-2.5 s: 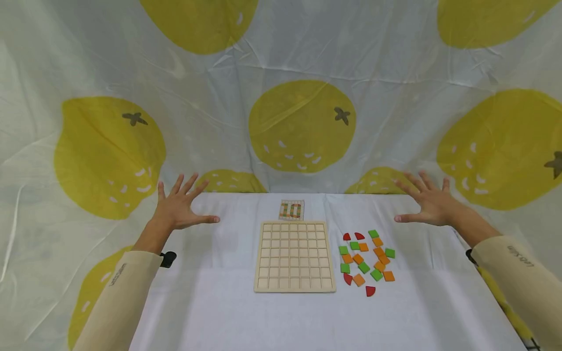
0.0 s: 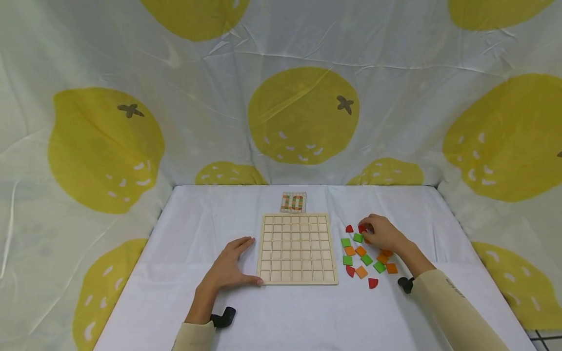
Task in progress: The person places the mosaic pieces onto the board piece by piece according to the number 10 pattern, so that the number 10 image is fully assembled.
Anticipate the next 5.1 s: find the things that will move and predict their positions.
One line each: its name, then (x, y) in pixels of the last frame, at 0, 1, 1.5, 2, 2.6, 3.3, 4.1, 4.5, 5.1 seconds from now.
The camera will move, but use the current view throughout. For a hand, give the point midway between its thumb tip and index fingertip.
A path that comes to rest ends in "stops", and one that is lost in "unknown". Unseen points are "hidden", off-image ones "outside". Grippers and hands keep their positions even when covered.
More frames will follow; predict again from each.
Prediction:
red quarter-circle mosaic piece: (362, 228) (343, 222) (319, 222) (314, 224) stops
right hand: (355, 232) (335, 226) (312, 226) (306, 228) (305, 227) (337, 222) (373, 235) (376, 238) (373, 233)

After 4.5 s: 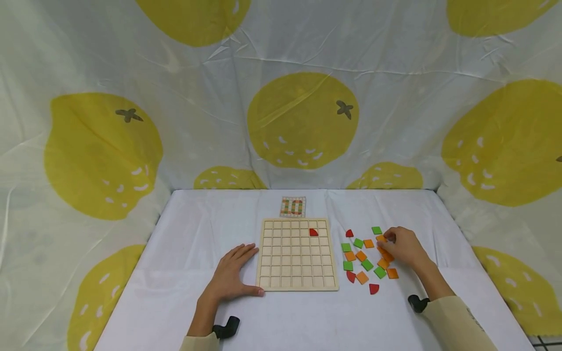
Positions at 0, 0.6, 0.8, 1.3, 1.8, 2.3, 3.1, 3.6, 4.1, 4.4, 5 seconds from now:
orange square mosaic piece: (381, 239) (379, 234) (369, 228) (325, 226) (307, 231) stops
red quarter-circle mosaic piece: (350, 234) (350, 234) (350, 234) (350, 234) (350, 234) (350, 234) (350, 234) (350, 234) (351, 233) (347, 230) (315, 225)
right hand: (376, 242) (373, 237) (364, 231) (320, 228) (301, 233) (297, 233) (319, 228) (339, 233) (343, 235) (340, 231) (307, 227)

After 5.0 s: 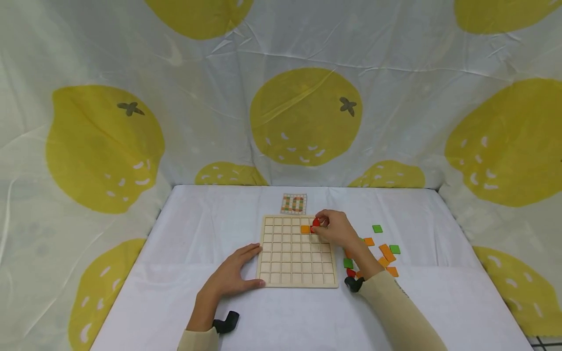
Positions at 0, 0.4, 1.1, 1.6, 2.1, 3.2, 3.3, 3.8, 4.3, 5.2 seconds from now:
red quarter-circle mosaic piece: (316, 222) (300, 226) (296, 228) stops
green square mosaic piece: (378, 229) (378, 229) (378, 229) (378, 229) (378, 229) (378, 229) (379, 229) (378, 230) (350, 227) (317, 235)
right hand: (308, 225) (292, 228) (289, 230) (290, 230) (312, 226) (368, 229) (370, 230) (372, 232) (344, 230) (311, 237)

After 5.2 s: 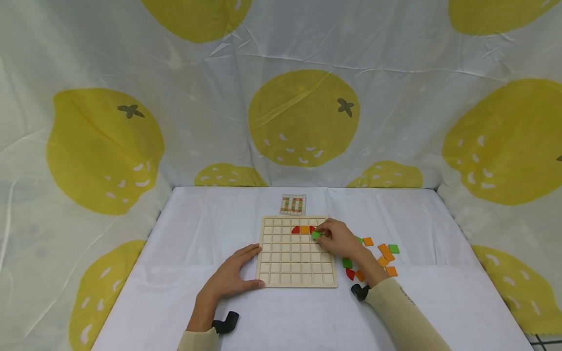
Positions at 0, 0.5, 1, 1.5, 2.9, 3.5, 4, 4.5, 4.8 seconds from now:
green square mosaic piece: (393, 249) (393, 249) (393, 249) hidden (382, 240) (336, 231) (308, 232) (297, 236) (296, 237)
right hand: (310, 237) (309, 239) (315, 236) (344, 234) (376, 243) (329, 234) (300, 234) (290, 238) (290, 238)

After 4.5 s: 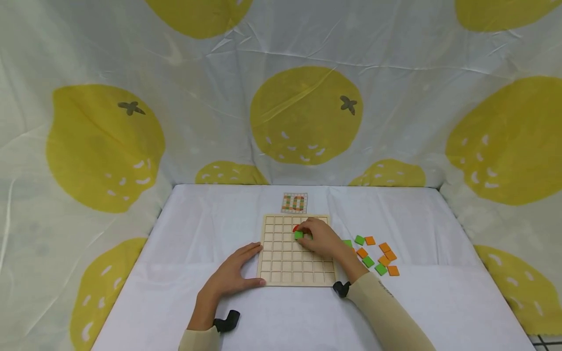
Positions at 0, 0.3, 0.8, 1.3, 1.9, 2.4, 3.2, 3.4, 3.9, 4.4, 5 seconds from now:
orange square mosaic piece: (385, 248) (385, 248) (385, 248) (385, 248) (385, 248) (385, 248) (383, 248) (383, 247) (378, 243) (349, 240) (321, 243)
right hand: (291, 237) (291, 237) (292, 236) (321, 233) (364, 240) (378, 252) (376, 250) (376, 250) (371, 246) (341, 243) (314, 246)

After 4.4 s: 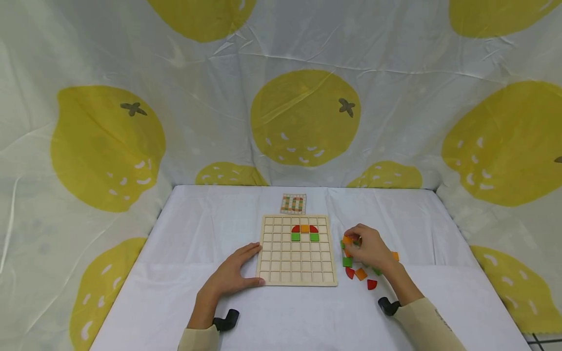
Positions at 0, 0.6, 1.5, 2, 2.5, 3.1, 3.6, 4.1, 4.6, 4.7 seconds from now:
orange square mosaic piece: (348, 240) (320, 243) (315, 245) (315, 246) (315, 246) (315, 246) (315, 246) (315, 246) hidden hidden
orange square mosaic piece: (367, 241) (367, 241) (367, 241) (367, 241) (367, 241) (367, 244) (357, 237) (335, 237) (310, 242) (304, 245)
right hand: (340, 243) (313, 246) (312, 245) (345, 241) (363, 244) (364, 247) (354, 241) (331, 240) (305, 245) (300, 247)

